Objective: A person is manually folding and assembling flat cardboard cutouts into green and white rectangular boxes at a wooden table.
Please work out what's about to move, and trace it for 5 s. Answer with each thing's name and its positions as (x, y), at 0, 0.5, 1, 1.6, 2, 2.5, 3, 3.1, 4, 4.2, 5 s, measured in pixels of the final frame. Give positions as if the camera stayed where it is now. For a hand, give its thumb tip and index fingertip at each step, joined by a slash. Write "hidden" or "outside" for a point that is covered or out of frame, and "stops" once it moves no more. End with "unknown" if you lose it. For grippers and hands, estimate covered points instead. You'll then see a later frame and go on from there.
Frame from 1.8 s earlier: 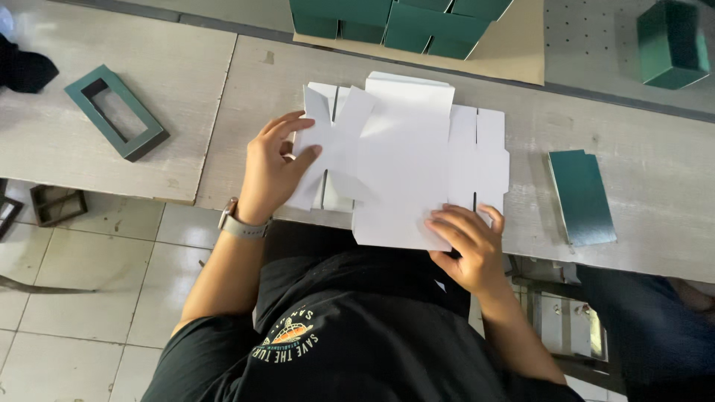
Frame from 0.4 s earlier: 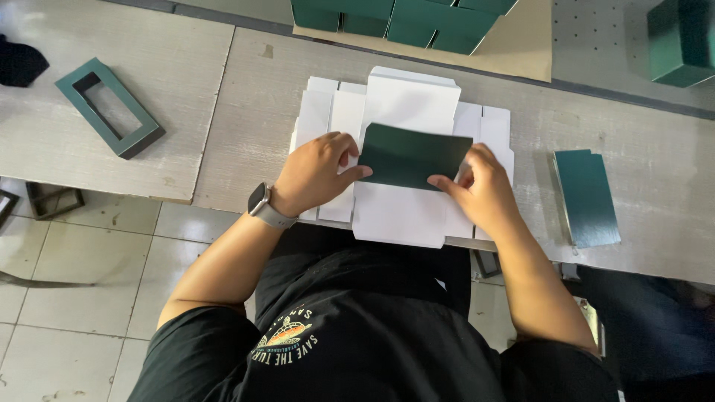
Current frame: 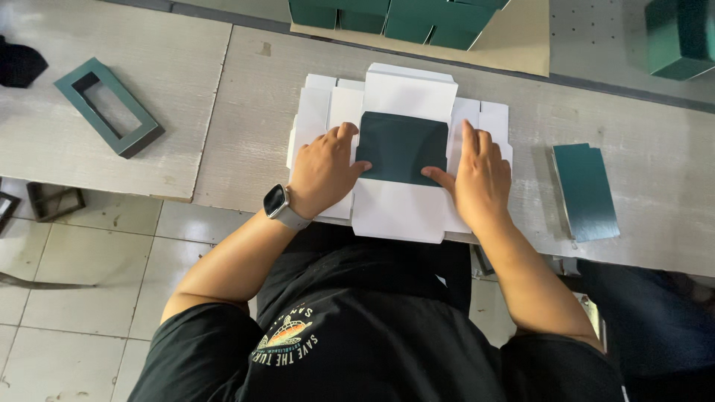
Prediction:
green and white cardboard box blank: (404, 145) (406, 144) (404, 154) (402, 150) (404, 147) (439, 162) (405, 160) (407, 158) (408, 144) (407, 145) (405, 138)
left hand: (366, 169)/(352, 135) (388, 181)/(357, 141) (375, 191)/(361, 174) (380, 197)/(379, 187) (387, 163)/(406, 117) (379, 163)/(403, 178) (338, 134)/(347, 138) (329, 154)/(351, 143) (403, 196)/(405, 157) (388, 213)/(391, 190) (400, 204)/(384, 195)
right hand: (424, 169)/(465, 125) (436, 166)/(449, 151) (429, 193)/(442, 184) (417, 199)/(427, 187) (419, 157)/(431, 115) (565, 174)/(632, 142) (445, 233)/(450, 203) (445, 228)/(451, 204) (414, 202)/(429, 169) (405, 216)/(417, 198) (411, 201)/(421, 200)

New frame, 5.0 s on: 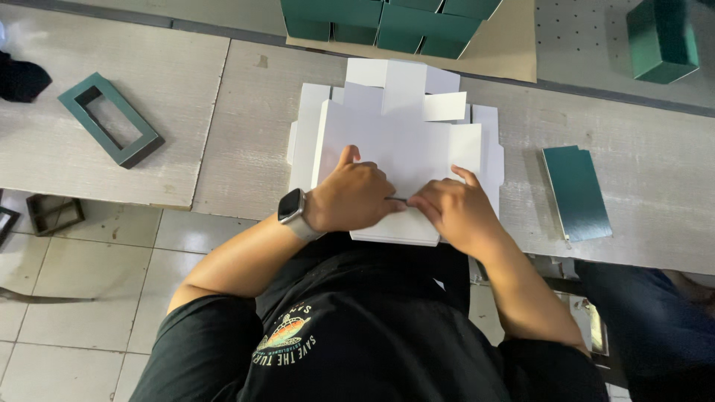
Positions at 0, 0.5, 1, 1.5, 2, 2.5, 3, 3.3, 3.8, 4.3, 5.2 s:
green and white cardboard box blank: (400, 143) (401, 133) (387, 142) (381, 135) (391, 135) (392, 144) (396, 183) (397, 189) (396, 189) (394, 189) (403, 191)
left hand: (396, 207)/(381, 199) (398, 196)/(399, 194) (381, 259)/(377, 213) (378, 265)/(371, 222) (372, 262)/(374, 218) (373, 254)/(375, 220) (323, 240)/(335, 205) (336, 233)/(332, 206) (331, 209)/(331, 207) (368, 201)/(375, 199) (340, 240)/(382, 207)
right hand: (408, 204)/(417, 203) (415, 213)/(421, 168) (412, 219)/(402, 219) (368, 219)/(344, 182) (342, 173)/(331, 186) (443, 74)/(443, 52) (497, 185)/(495, 175) (481, 219)/(456, 209) (463, 207)/(462, 205) (433, 207)/(427, 207) (445, 247)/(431, 216)

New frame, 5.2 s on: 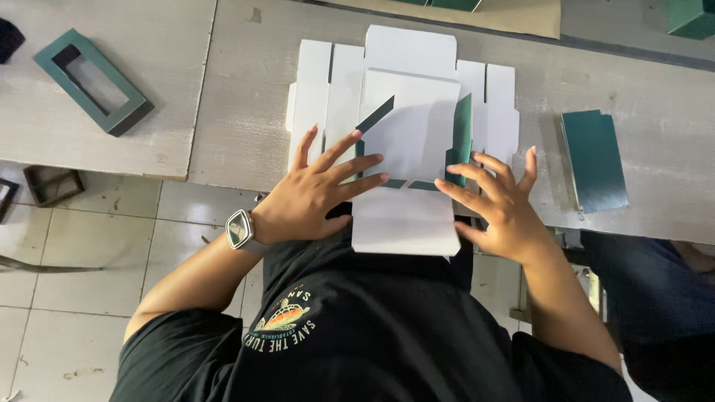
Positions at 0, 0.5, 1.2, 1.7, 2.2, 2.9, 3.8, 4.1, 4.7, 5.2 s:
green and white cardboard box blank: (408, 159) (408, 140) (409, 141) (409, 142) (424, 162) (426, 168) (410, 173) (411, 189) (425, 180) (421, 154)
left hand: (341, 212)/(385, 176) (382, 186)/(360, 189) (385, 179)/(381, 172) (377, 181)/(380, 182) (408, 203)/(403, 205) (400, 205)/(397, 206) (400, 222)/(377, 202) (373, 203)/(356, 186) (369, 168)/(362, 157) (372, 176)/(367, 152)
right hand: (451, 218)/(438, 185) (451, 184)/(449, 189) (444, 178)/(453, 182) (449, 183)/(452, 191) (413, 229)/(429, 221) (412, 232)/(417, 220) (456, 225)/(449, 187) (484, 253)/(466, 203) (453, 179)/(461, 172) (472, 180)/(467, 196)

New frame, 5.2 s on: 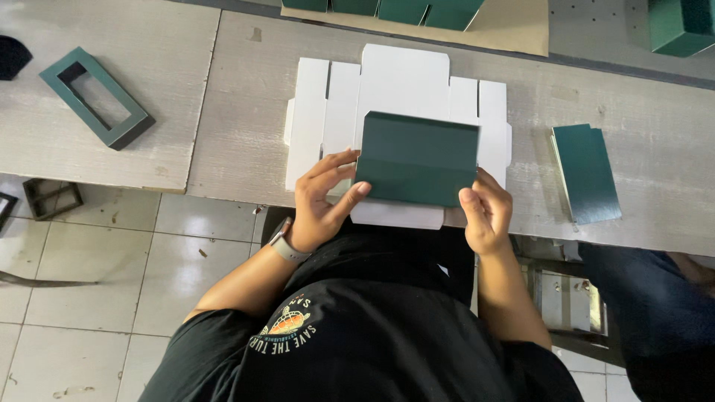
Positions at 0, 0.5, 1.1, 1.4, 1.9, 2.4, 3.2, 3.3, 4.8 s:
green and white cardboard box blank: (417, 165) (412, 168) (412, 196) (407, 181) (407, 174) (405, 173) (406, 200) (409, 208) (403, 183)
left hand: (369, 187)/(364, 164) (366, 188)/(327, 121) (372, 215)/(350, 148) (370, 201)/(358, 170) (369, 188)/(352, 152) (375, 196)/(380, 189) (379, 232)/(368, 211) (378, 246)/(365, 224) (388, 196)/(381, 199)
right hand: (467, 191)/(462, 207) (457, 189)/(457, 177) (448, 217)/(456, 204) (442, 202)/(458, 209) (446, 191)/(454, 194) (438, 199)/(442, 194) (427, 220)/(454, 223) (431, 231)/(460, 232) (411, 226)/(423, 220)

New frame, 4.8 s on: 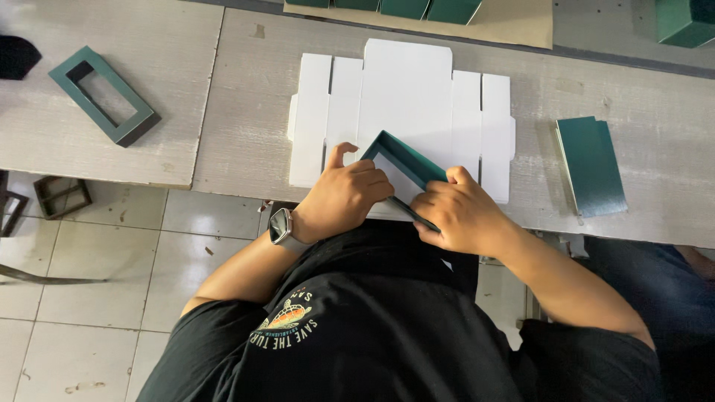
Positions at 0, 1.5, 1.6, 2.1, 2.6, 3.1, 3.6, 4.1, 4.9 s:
flat green insert card: (593, 166) (593, 166) (593, 166) (593, 166) (584, 164) (412, 175) (403, 172) stops
left hand: (390, 191)/(383, 194) (388, 187)/(389, 184) (388, 186)/(390, 185) (386, 205)/(397, 177) (363, 202)/(350, 131) (368, 202)/(360, 141) (362, 187)/(364, 152) (357, 184)/(361, 157) (375, 194)/(375, 161)
right hand: (413, 221)/(425, 215) (429, 208)/(437, 192) (433, 205)/(436, 190) (553, 175)/(591, 155) (575, 186)/(582, 187) (434, 192)/(432, 199) (460, 190)/(456, 165) (452, 193)/(459, 165) (432, 196)/(434, 169)

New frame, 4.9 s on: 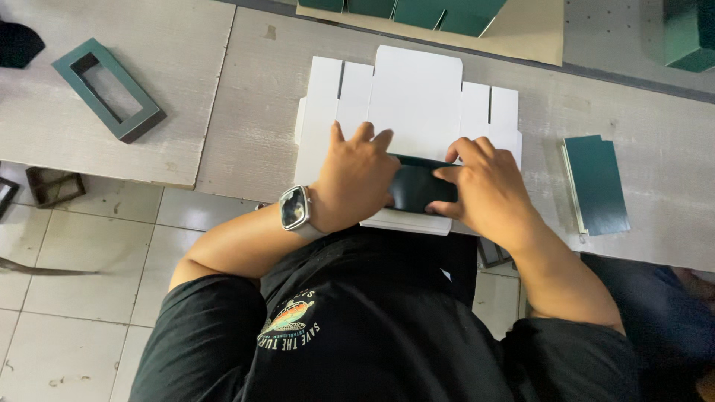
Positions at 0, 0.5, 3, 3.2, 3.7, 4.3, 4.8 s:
left hand: (383, 202)/(384, 170) (368, 202)/(364, 166) (387, 194)/(389, 178) (389, 192)/(385, 178) (393, 231)/(383, 191) (380, 231)/(380, 181) (373, 199)/(376, 190)

